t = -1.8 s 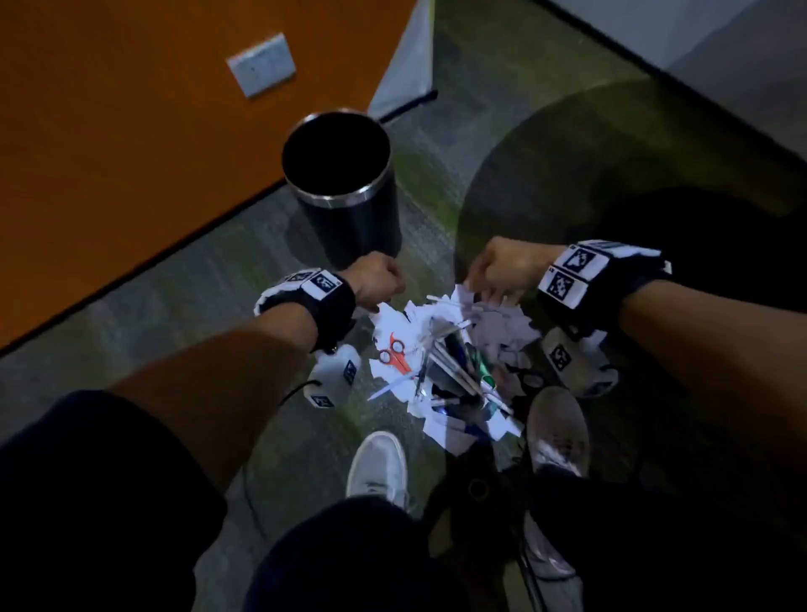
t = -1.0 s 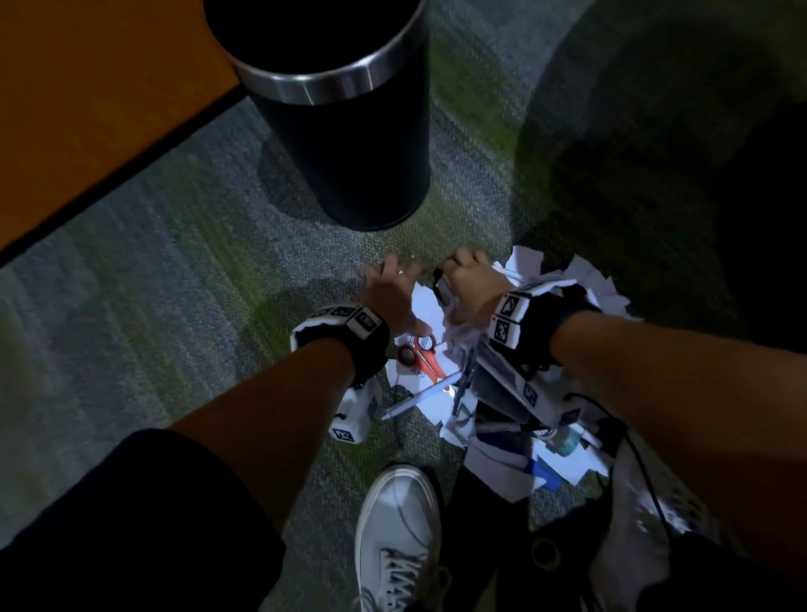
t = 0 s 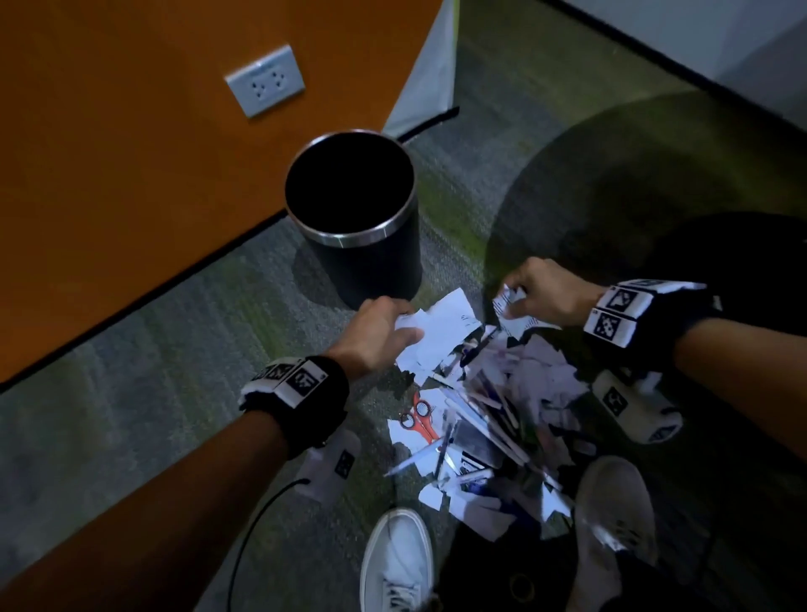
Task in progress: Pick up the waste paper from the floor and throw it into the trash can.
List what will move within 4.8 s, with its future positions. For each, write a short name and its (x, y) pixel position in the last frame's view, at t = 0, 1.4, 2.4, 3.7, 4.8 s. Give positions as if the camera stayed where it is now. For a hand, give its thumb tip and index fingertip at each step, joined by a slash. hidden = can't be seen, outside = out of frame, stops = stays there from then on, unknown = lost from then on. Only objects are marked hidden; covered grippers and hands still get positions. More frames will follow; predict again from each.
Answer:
large white paper scraps: (438, 331) (331, 168) hidden hidden hidden
small printed paper scrap: (514, 313) (393, 151) hidden hidden hidden
bunch of torn white paper: (536, 376) (536, 376) (536, 376) (544, 370) (523, 359)
left hand: (420, 329)/(409, 309) (323, 176)/(304, 168) (518, 349)/(519, 355) (532, 392)/(530, 353) (494, 353)/(489, 340)
right hand: (501, 313)/(499, 298) (388, 151)/(402, 163) (556, 353)/(569, 360) (552, 385)/(562, 383) (538, 361)/(548, 365)

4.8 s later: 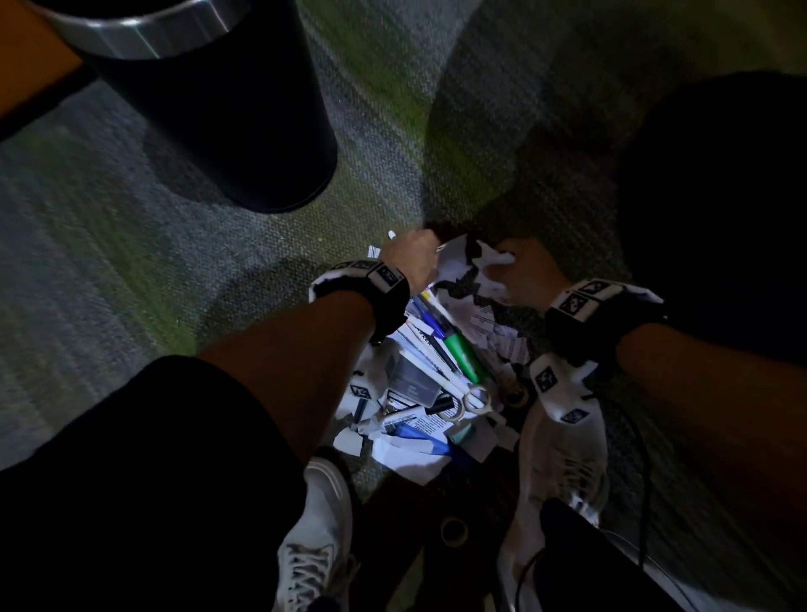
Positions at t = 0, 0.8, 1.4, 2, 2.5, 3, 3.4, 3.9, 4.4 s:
bunch of torn white paper: (469, 271) outside hidden hidden hidden hidden hidden hidden hidden
wad of printed paper scraps: (498, 338) (498, 338) (498, 338) (476, 324) (483, 321) (468, 315) (447, 248) outside hidden
left hand: (432, 264)/(426, 247) outside (371, 186)/(386, 193) (434, 334)/(446, 321) (455, 306)/(446, 301) (458, 320)/(449, 307) (440, 247)/(436, 254) outside (245, 97)/(277, 93)
right hand: (488, 272)/(500, 277) outside (462, 209)/(457, 218) (486, 351)/(496, 346) (482, 331)/(508, 328) (467, 318)/(481, 331) (464, 239)/(475, 233) outside (383, 76)/(379, 81)

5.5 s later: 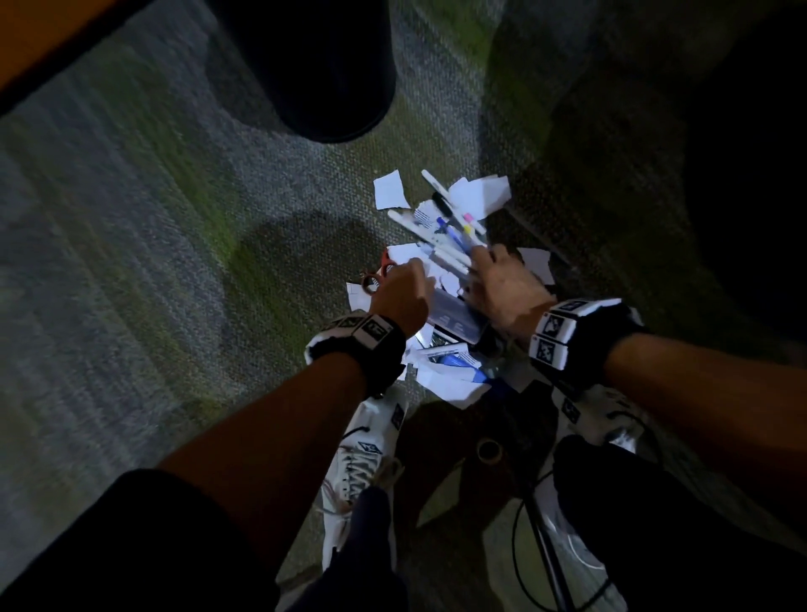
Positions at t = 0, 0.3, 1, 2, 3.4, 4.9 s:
torn printed paper pieces: (416, 262) (416, 262) (435, 273) (419, 243) (392, 185) (397, 194)
crumpled white paper pieces: (480, 196) (480, 196) (480, 196) (468, 180) (475, 185) (436, 197)
orange-handled scissors: (382, 271) hidden hidden hidden (376, 294) (376, 294)
white pen with pink band: (451, 202) (487, 154) (515, 116) stops
bunch of white pens: (454, 256) (516, 256) hidden (539, 273) stops
left hand: (427, 277)/(420, 283) (397, 282)/(387, 271) (425, 288)/(420, 265) (431, 243)/(425, 209) (402, 187)/(395, 151) (401, 189)/(394, 151)
right hand: (470, 284)/(474, 262) (528, 281)/(537, 271) (454, 262)/(447, 250) (488, 204)/(490, 194) (492, 200)/(481, 165) (430, 221)/(441, 203)

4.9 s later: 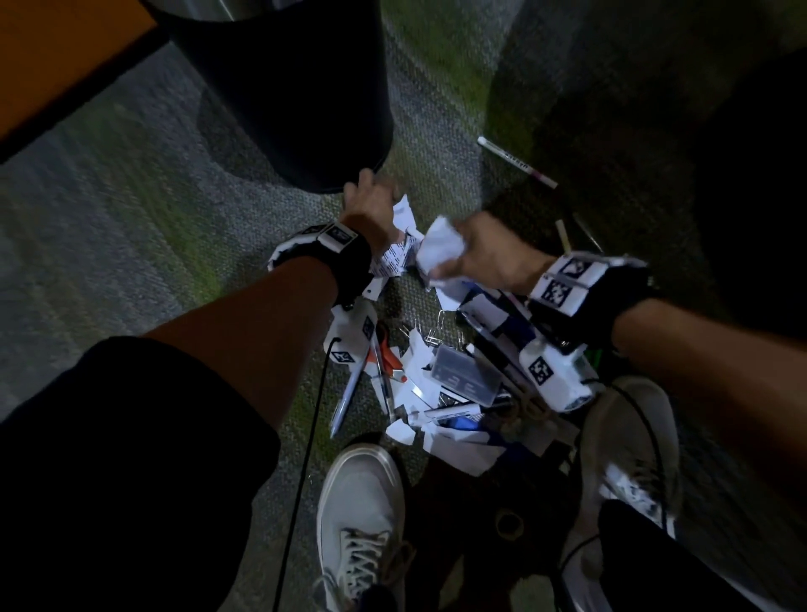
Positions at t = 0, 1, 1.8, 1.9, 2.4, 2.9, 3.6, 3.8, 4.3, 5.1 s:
torn printed paper pieces: (398, 246) (420, 302) (425, 231) (420, 186) outside hidden hidden hidden hidden hidden
crumpled white paper pieces: (440, 250) (452, 272) (554, 150) (567, 72) outside hidden hidden hidden hidden hidden
orange-handled scissors: (385, 360) (385, 360) (385, 360) (385, 360) (385, 360) (385, 360) (385, 360) (385, 360) (385, 360) (373, 373)
small clear plastic box: (465, 375) (465, 375) (465, 375) (465, 375) (465, 375) (465, 375) (473, 379) (457, 368) (459, 278) (459, 278)
pale blue pen: (347, 395) (347, 395) (347, 395) (347, 395) (347, 395) (347, 395) hidden hidden hidden (316, 423)
left hand: (402, 239)/(394, 200) (432, 298)/(444, 249) (438, 217)/(418, 206) (437, 145)/(413, 142) outside (380, 119)/(398, 132) (455, 384)/(470, 355) (457, 372)/(450, 350) (390, 299)/(395, 305) (349, 367)/(356, 363)
right hand: (435, 274)/(446, 253) (479, 283)/(473, 269) (517, 176)/(532, 151) (519, 98)/(531, 78) outside (540, 151)/(512, 165) (501, 383)/(499, 375) (499, 392)/(497, 365) (456, 363)/(467, 354) (459, 342)/(456, 318)

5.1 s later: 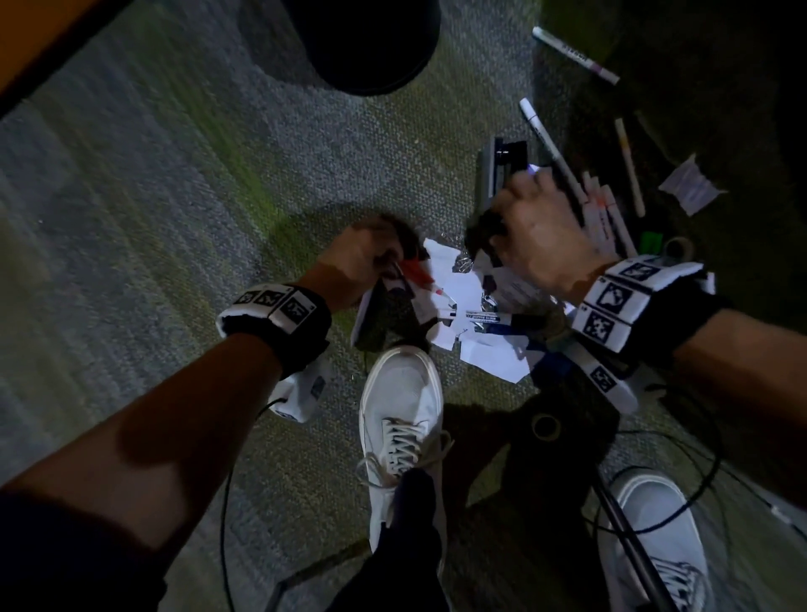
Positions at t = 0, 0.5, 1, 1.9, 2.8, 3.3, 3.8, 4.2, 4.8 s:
small white paper scraps: (426, 305) (426, 305) (426, 305) (433, 289) (427, 279) (460, 267) (496, 253) (480, 335) hidden
bundle of white and printed paper: (448, 268) (454, 281) (481, 280) (526, 251) (567, 278) (520, 303) (524, 301) (544, 287) (521, 315)
orange-handled scissors: (416, 274) (407, 262) (453, 271) stops
pale blue pen: (362, 315) (372, 292) (382, 267) stops
clear pen with dark tip: (421, 236) (421, 236) (432, 227) (474, 204) stops
white marker with black cap: (492, 318) (492, 318) (492, 318) (492, 318) (492, 318) (492, 318) (492, 318) (504, 360) (493, 366)
left hand: (393, 268)/(398, 267) (388, 269)/(367, 244) (424, 254)/(418, 255) (436, 291)/(405, 252) (420, 274)/(418, 268) (488, 278)/(486, 269) (488, 258)/(495, 239) (469, 358)/(474, 340) (483, 350)/(470, 350)
right hand: (505, 243)/(503, 219) (455, 267)/(441, 258) (494, 283)/(482, 262) (532, 254)/(533, 241) (584, 278)/(580, 260) (534, 304)/(523, 293) (537, 293)/(524, 278) (554, 284)/(545, 269) (534, 313)/(523, 293)

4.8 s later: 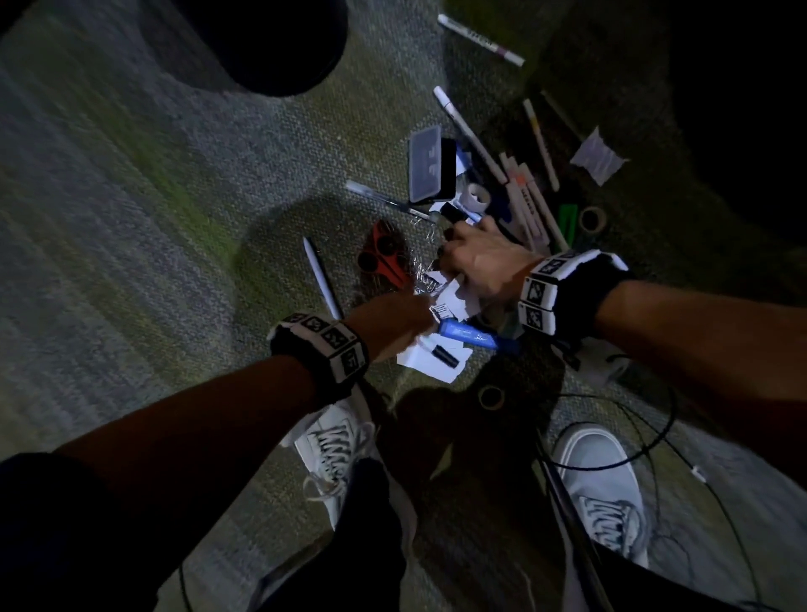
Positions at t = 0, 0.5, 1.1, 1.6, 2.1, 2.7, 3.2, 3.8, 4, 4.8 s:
small white paper scraps: hidden hidden (388, 298) (383, 305) (335, 200) outside hidden hidden hidden hidden
bundle of white and printed paper: (456, 297) (481, 224) (472, 317) (455, 291) (538, 168) outside hidden hidden hidden hidden
white marker with black cap: (432, 348) (395, 241) (401, 237) stops
left hand: (424, 334)/(414, 336) (397, 339)/(400, 338) (372, 334)/(380, 328) (376, 303)/(380, 292) (338, 200)/(321, 197) outside outside (370, 337)/(379, 312) (372, 337)/(371, 334) (414, 343)/(415, 335)
right hand: (467, 293)/(456, 275) (480, 216)/(496, 198) (466, 305)/(445, 290) (444, 276)/(435, 261) (519, 143)/(544, 144) outside outside (444, 260)/(438, 258) (442, 262)/(435, 265) (461, 246)/(457, 248)

